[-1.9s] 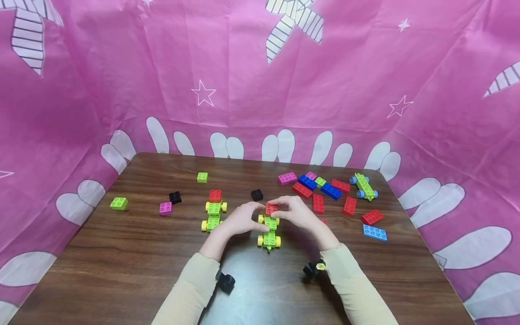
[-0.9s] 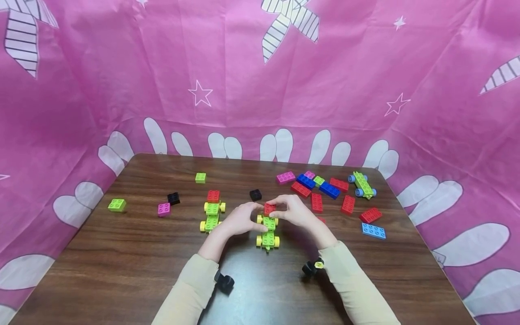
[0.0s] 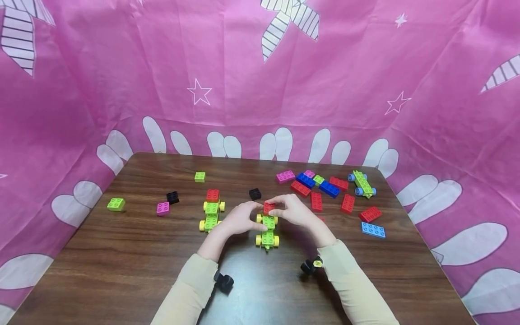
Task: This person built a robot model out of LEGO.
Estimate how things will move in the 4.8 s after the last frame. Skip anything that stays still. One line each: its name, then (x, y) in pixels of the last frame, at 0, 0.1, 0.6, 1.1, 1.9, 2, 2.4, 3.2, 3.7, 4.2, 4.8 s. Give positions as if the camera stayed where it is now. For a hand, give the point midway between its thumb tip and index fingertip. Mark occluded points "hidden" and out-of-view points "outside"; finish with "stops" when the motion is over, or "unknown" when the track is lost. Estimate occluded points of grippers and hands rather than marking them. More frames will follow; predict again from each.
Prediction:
small red square brick: (269, 208) (269, 207) (269, 208) (270, 208) (268, 209) (268, 209) (269, 208) (269, 208) (272, 208) (282, 206) (294, 204)
lime green car base with yellow wheels: (267, 229) (267, 229) (267, 229) (268, 229) (267, 229) (267, 230) (267, 230) (267, 230) (270, 231) (280, 229) (292, 226)
left hand: (270, 218) (271, 218) (271, 218) (271, 218) (271, 219) (270, 219) (270, 218) (272, 218) (274, 218) (285, 216) (298, 213)
right hand: (272, 209) (272, 209) (272, 210) (272, 209) (272, 210) (272, 210) (271, 210) (272, 211) (275, 211) (286, 208) (299, 205)

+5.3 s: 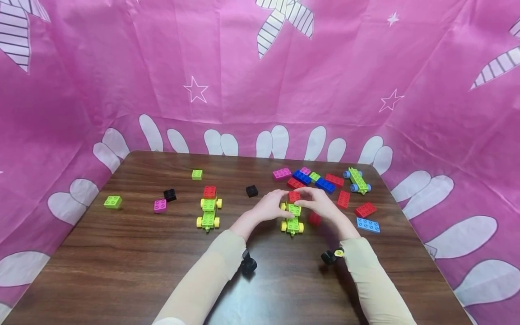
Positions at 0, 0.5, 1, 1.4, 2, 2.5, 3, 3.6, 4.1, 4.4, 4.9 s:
light blue 2x4 plate: (368, 225) (368, 225) (368, 225) (368, 225) (368, 225) (368, 225) (368, 225) (369, 225) (369, 226) (363, 223) (333, 211)
left hand: (299, 205) (300, 202) (299, 201) (297, 201) (291, 206) (284, 216) (273, 220) unknown
right hand: (300, 197) (301, 194) (302, 194) (310, 194) (343, 199) (372, 212) (380, 220) (378, 226) (376, 229) (369, 225) (339, 215)

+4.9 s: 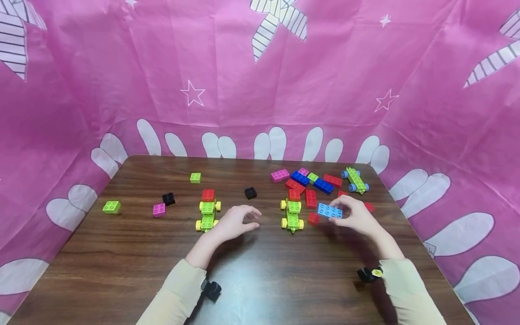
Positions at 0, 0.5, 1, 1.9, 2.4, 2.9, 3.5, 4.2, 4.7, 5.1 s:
light blue 2x4 plate: (330, 211) (292, 216) (271, 222) (259, 236) (256, 243) stops
left hand: (264, 222) (262, 220) (264, 226) (258, 240) (254, 249) stops
right hand: (337, 215) (299, 219) (276, 227) (264, 240) (261, 248) (262, 249) (265, 248) (267, 240) (294, 209) (316, 183)

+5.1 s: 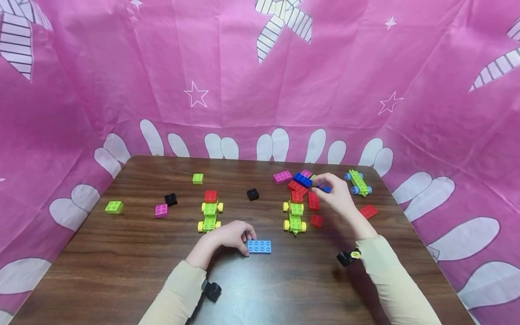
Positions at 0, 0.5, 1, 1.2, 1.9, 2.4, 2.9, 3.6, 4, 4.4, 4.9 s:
red 2x4 brick: (297, 188) (297, 188) (297, 188) (297, 188) (295, 188) (293, 188) (293, 189) (292, 189) (293, 187) (305, 180) (308, 171)
right hand: (319, 186) (312, 186) (307, 189) (306, 190) (305, 191) (303, 191) (301, 189) (301, 189) (301, 187) (313, 179) (315, 172)

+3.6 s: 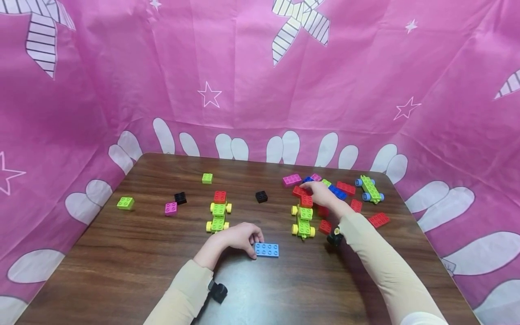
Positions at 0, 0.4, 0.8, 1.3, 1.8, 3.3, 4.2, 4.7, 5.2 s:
red 2x4 brick: (302, 192) (304, 191) (316, 184) (319, 176) (306, 185) (280, 244) stops
right hand: (310, 193) (311, 191) (323, 183) (326, 176) (311, 187) (284, 249) (283, 252) (282, 252) (276, 251)

